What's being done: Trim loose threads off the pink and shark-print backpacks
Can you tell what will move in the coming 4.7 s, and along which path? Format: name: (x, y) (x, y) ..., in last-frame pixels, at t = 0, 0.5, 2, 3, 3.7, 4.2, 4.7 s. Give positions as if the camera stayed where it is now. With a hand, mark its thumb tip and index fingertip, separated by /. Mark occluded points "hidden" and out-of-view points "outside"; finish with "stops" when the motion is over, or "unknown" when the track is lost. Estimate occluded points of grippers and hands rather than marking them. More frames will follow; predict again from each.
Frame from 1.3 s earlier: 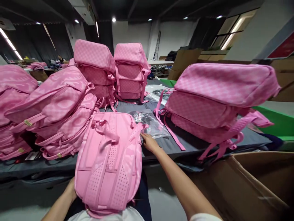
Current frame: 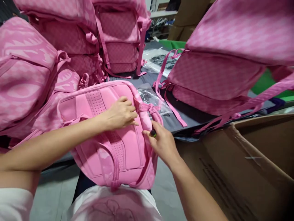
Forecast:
pink shark-print backpack: (110, 135) (108, 141) (103, 130) (105, 134) (106, 153) (110, 152) (113, 146)
green thread trimmer pen: (153, 133) (146, 137) (138, 128) (138, 132) (124, 154) (115, 153) (122, 141)
left hand: (137, 125)/(128, 119) (122, 133)/(119, 124) (122, 129)/(121, 133) (124, 128)/(122, 130) (106, 140)/(99, 139) (106, 124)/(110, 106) (111, 124)/(119, 109)
right hand: (142, 133)/(144, 130) (139, 134)/(139, 129) (128, 128)/(131, 131) (127, 128)/(130, 131) (112, 145)/(107, 137) (110, 146)/(105, 141) (117, 136)/(114, 127)

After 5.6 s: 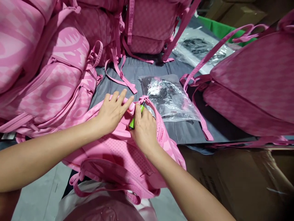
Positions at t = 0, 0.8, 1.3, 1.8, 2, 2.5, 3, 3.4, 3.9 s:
green thread trimmer pen: (136, 117) (138, 117) (139, 116) (162, 139) (146, 128) (142, 130) stops
left hand: (121, 112)/(133, 98) (126, 119)/(144, 98) (130, 112)/(142, 99) (131, 117)/(143, 100) (131, 116)/(142, 100) (132, 114)/(140, 100) stops
right hand: (136, 122)/(136, 105) (137, 123)/(139, 104) (138, 123)/(140, 103) (148, 131)/(147, 119) (142, 129)/(139, 125) (137, 131)/(130, 129) (137, 131)/(129, 131) (134, 130)/(128, 130) (137, 130)/(129, 130)

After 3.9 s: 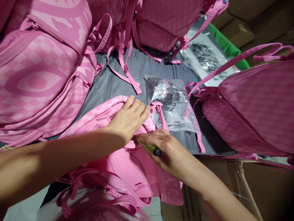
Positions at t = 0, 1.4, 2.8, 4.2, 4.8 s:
pink shark-print backpack: (122, 157) (131, 166) (130, 160) (117, 157) (121, 156)
green thread trimmer pen: (149, 148) (137, 144) (124, 135) (223, 164) (164, 118)
left hand: (137, 121)/(147, 106) (110, 115)/(135, 92) (107, 113)/(132, 93) (107, 111)/(129, 92) (107, 111)/(129, 92)
right hand: (144, 146)/(134, 145) (132, 142)/(128, 135) (122, 134)/(119, 128) (200, 149)/(196, 146) (164, 118)/(166, 117)

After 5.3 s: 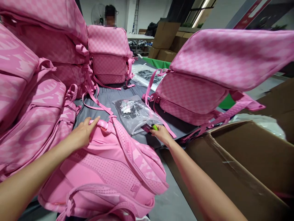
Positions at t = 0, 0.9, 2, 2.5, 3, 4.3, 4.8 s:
pink shark-print backpack: (106, 169) (109, 174) (106, 170) (117, 159) hidden hidden hidden
pink shark-print backpack: (16, 83) (16, 83) (16, 83) (16, 83) hidden outside hidden
green thread trimmer pen: (155, 128) (99, 144) hidden (150, 210) hidden hidden (124, 146)
small dark tag: (147, 128) (92, 147) hidden hidden hidden hidden hidden
left hand: (87, 135)/(98, 118) (80, 153)/(74, 131) (76, 149)/(65, 130) (78, 185)/(85, 147) unknown
right hand: (148, 129)/(150, 132) (97, 148)/(99, 151) (113, 148)/(111, 151) outside/(132, 210) unknown

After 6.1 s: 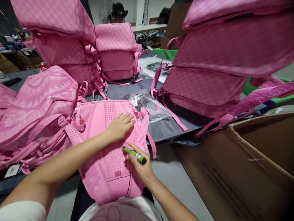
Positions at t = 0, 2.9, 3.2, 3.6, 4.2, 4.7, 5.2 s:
pink shark-print backpack: (110, 150) (97, 130) (97, 130) (110, 150) (94, 141) (123, 161) (125, 155)
green thread trimmer pen: (135, 155) hidden (250, 122) (164, 147) (151, 169) (146, 159) (130, 149)
stack of pink checkered backpacks: (221, 71) hidden (187, 91) stops

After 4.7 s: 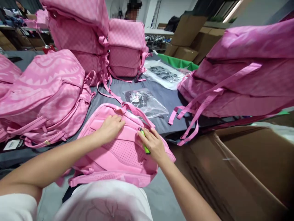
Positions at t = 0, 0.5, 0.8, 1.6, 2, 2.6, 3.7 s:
pink shark-print backpack: (119, 147) (122, 143) (121, 145) (125, 144) (125, 145) (123, 146) (121, 144)
green thread trimmer pen: (145, 141) (133, 131) (132, 135) (138, 137) (144, 130) (154, 122) (152, 121)
left hand: (121, 125)/(121, 125) (123, 115)/(127, 105) (124, 117)/(126, 106) (119, 126)/(121, 125) (129, 132)/(131, 127) (130, 130)/(128, 127) (131, 128)/(135, 123)
right hand: (144, 135)/(139, 129) (125, 128)/(125, 119) (125, 131)/(125, 126) (132, 135)/(133, 127) (138, 129)/(142, 119) (147, 119)/(150, 113) (146, 119)/(149, 112)

